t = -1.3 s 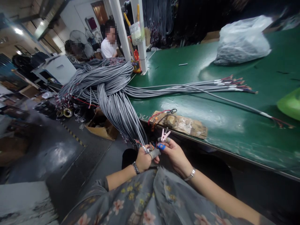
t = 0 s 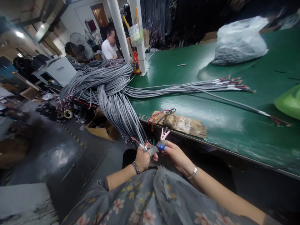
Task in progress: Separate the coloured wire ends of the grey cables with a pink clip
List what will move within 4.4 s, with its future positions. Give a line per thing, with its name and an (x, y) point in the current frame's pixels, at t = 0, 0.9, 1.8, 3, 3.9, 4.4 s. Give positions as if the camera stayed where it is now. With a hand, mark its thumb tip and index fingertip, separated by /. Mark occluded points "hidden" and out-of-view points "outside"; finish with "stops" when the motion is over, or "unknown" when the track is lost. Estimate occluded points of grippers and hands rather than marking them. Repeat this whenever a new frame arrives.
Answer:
right hand: (157, 145)/(159, 148) (158, 142)/(162, 146) (156, 146)/(159, 144) (166, 127)/(159, 133) unknown

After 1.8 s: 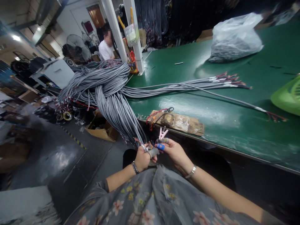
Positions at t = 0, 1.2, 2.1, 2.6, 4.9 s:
left hand: (160, 148)/(155, 154) (163, 145)/(158, 150) (162, 143)/(158, 149) (164, 144)/(158, 151) (162, 141)/(158, 148)
right hand: (155, 145)/(158, 143) (164, 127)/(158, 132) unknown

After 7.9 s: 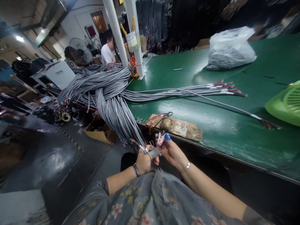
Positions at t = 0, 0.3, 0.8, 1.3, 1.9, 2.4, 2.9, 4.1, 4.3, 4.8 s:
grey cable with coloured wire ends: (145, 150) (145, 154) (147, 158) (145, 156) (146, 155) (145, 153) (146, 155) (141, 152) (141, 151) (147, 149)
left hand: (161, 148)/(157, 155) (161, 151)/(157, 157) (163, 158)/(156, 161) (162, 156)/(156, 160) (162, 155)/(156, 161) (159, 152)/(154, 157) (163, 158)/(157, 161) (155, 149)/(154, 155) (156, 149)/(156, 154) (163, 146)/(161, 154)

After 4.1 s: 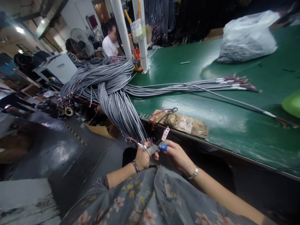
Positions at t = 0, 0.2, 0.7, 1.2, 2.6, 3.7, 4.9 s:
grey cable with coloured wire ends: (144, 148) (144, 146) (149, 144) (149, 146) (148, 148) (144, 151) (146, 150)
left hand: (158, 144)/(156, 151) (159, 144)/(158, 150) (167, 142)/(163, 150) (166, 144)/(162, 151) (164, 145)/(160, 149) (161, 153)/(162, 151) (164, 152)/(163, 149)
right hand: (160, 146)/(162, 149) (168, 137)/(163, 143) (171, 129)/(161, 138) (171, 128)/(159, 135) (170, 129)/(161, 134) (163, 140)/(162, 144) (173, 132)/(166, 137)

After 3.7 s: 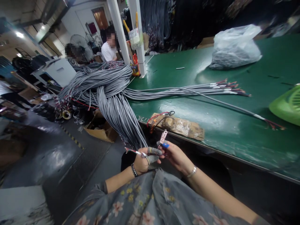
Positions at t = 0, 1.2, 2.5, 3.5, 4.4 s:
grey cable with coloured wire ends: (142, 154) (145, 153) (138, 158) (156, 158) (148, 153)
left hand: (159, 156)/(161, 154) (163, 155)/(162, 152) (148, 158)/(155, 152) (172, 167)/(162, 164) (164, 154)/(160, 159)
right hand: (162, 142)/(161, 147) (171, 135)/(164, 140) (173, 159)/(173, 161) (158, 152)/(163, 155) (155, 151)/(158, 150)

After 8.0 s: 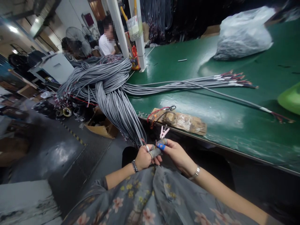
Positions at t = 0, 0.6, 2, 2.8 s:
left hand: (163, 148)/(159, 155) (165, 149)/(160, 158) (155, 143)/(153, 150) (165, 144)/(161, 151)
right hand: (157, 144)/(159, 147) (157, 145)/(158, 148) (163, 142)/(166, 146) (168, 127)/(162, 132)

